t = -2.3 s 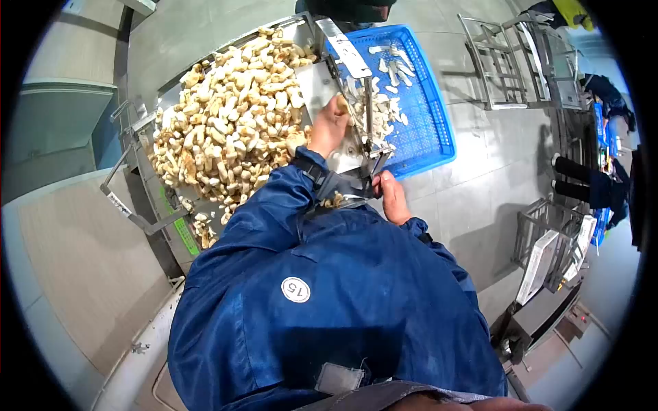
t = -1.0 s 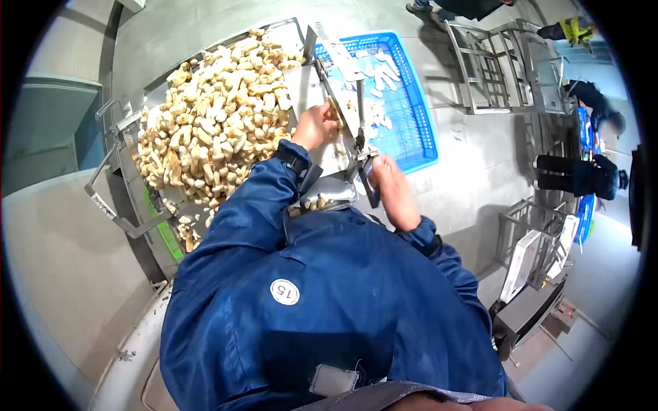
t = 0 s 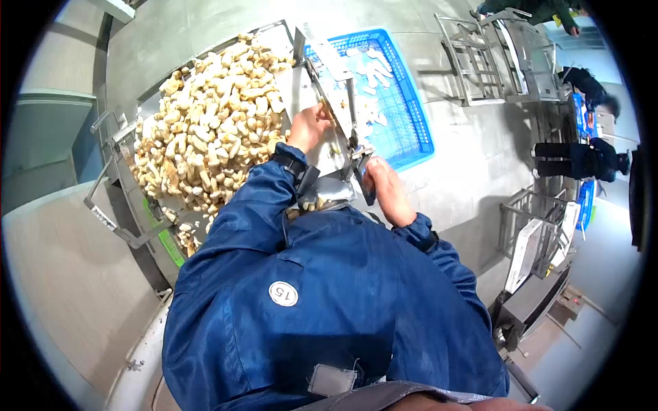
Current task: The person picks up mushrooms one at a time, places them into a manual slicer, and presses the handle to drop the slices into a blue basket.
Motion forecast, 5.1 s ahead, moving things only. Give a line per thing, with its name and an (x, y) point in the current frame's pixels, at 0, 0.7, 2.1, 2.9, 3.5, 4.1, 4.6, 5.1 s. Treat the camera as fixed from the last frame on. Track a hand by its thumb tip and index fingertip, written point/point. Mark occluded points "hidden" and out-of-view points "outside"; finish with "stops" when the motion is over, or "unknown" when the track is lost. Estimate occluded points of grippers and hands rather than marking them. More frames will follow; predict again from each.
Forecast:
large brown-capped mushroom: hidden hidden hidden (271, 153) (286, 149) (290, 129) (314, 106) (322, 115)
left hand: (329, 122)/(324, 109) (329, 121)/(323, 109) (339, 108)/(337, 104) (258, 168)/(257, 158) (286, 168)/(279, 151) (280, 129)/(295, 122) (326, 113)/(308, 102) (326, 119)/(317, 109)
right hand: (373, 161)/(370, 178) (370, 167)/(367, 183) (364, 177)/(358, 187) (365, 174)/(357, 185) (367, 173)/(358, 184) (367, 175)/(358, 186) (366, 176)/(357, 186) (375, 156)/(366, 168)

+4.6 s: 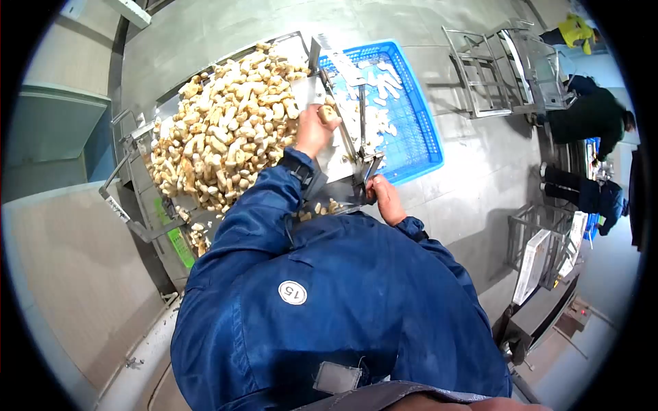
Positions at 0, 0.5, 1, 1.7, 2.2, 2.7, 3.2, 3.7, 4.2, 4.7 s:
large brown-capped mushroom: (328, 113) (335, 122) stops
metal slicer lever handle: (368, 179) (376, 180) (376, 176) (375, 174) (377, 174) (368, 177) (379, 172) (373, 175) stops
left hand: (339, 120)/(323, 109) (339, 125)/(331, 116) (341, 127)/(331, 116) (343, 131)/(330, 129) (342, 129)/(329, 128) (344, 128)/(336, 127) (342, 127)/(336, 124) (339, 128)/(336, 125) (338, 132)/(333, 119) (339, 131)/(332, 105)
right hand: (377, 179)/(368, 190) (386, 158)/(377, 169) (385, 155)/(385, 173) (384, 154)/(383, 171) (387, 153)/(385, 169) (376, 177)/(373, 190) (388, 136)/(383, 154) (383, 156)/(382, 175) (374, 180)/(372, 193) (375, 181)/(370, 191)

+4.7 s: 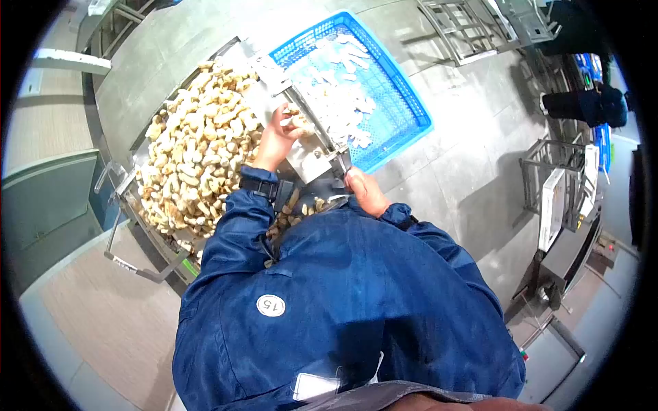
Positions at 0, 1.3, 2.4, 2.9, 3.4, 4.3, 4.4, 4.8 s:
large brown-capped mushroom: (299, 121) (297, 121) (297, 120) (270, 138) (270, 132) (300, 125) stops
metal slicer lever handle: (343, 169) (337, 183) (344, 169) (343, 171) (342, 170) (334, 180) (335, 180) (343, 170)
left hand: (301, 130)/(287, 104) (300, 127)/(290, 112) (306, 127)/(288, 111) (275, 142)/(270, 129) (284, 138)/(272, 126) (303, 129)/(299, 127) (303, 129)/(298, 128) (306, 125)/(301, 123)
right hand: (349, 174)/(349, 184) (335, 127)/(339, 153) (351, 170)/(352, 186) (351, 170)/(351, 186) (350, 169)/(350, 185) (332, 134)/(335, 157) (336, 144)/(340, 166) (350, 170)/(352, 184)

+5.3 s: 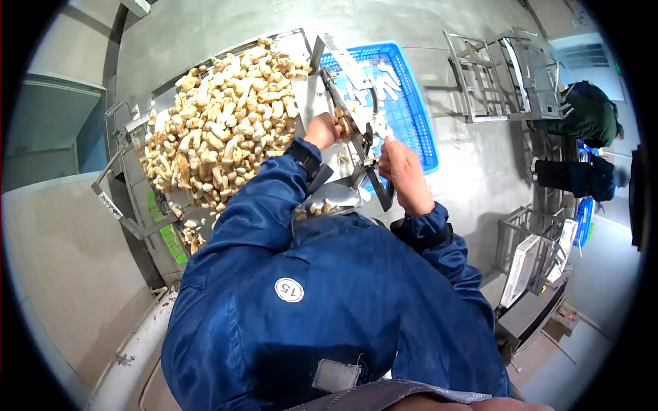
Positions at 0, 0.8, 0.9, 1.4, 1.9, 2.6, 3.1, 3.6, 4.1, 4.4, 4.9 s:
large brown-capped mushroom: (340, 123) (334, 127) (334, 127) (338, 129) (341, 130) (344, 128) (325, 136) (317, 154) (304, 172) (297, 169) (281, 205)
metal slicer lever handle: (379, 182) (366, 179) (366, 178) (374, 176) (378, 183) (366, 180) (366, 177) (366, 181) (367, 175) (369, 173) (374, 187)
left hand: (340, 126)/(336, 127) (337, 127)/(336, 129) (339, 125)/(335, 116) (341, 131)/(336, 115) (340, 130)/(336, 122) (345, 133)/(339, 125) (329, 135)/(330, 122) (314, 149)/(321, 139) (309, 180)/(305, 171) (299, 175)/(297, 173) (285, 209)/(279, 205)
right hand: (389, 138)/(387, 158) (371, 185)/(366, 195) (371, 185)/(366, 195) (383, 160)/(374, 176) (390, 138)/(386, 162) (373, 183)/(367, 194) (372, 183)/(365, 194) (372, 182)/(365, 191) (373, 184)/(367, 197) (374, 184)/(367, 196) (401, 153)/(390, 160)

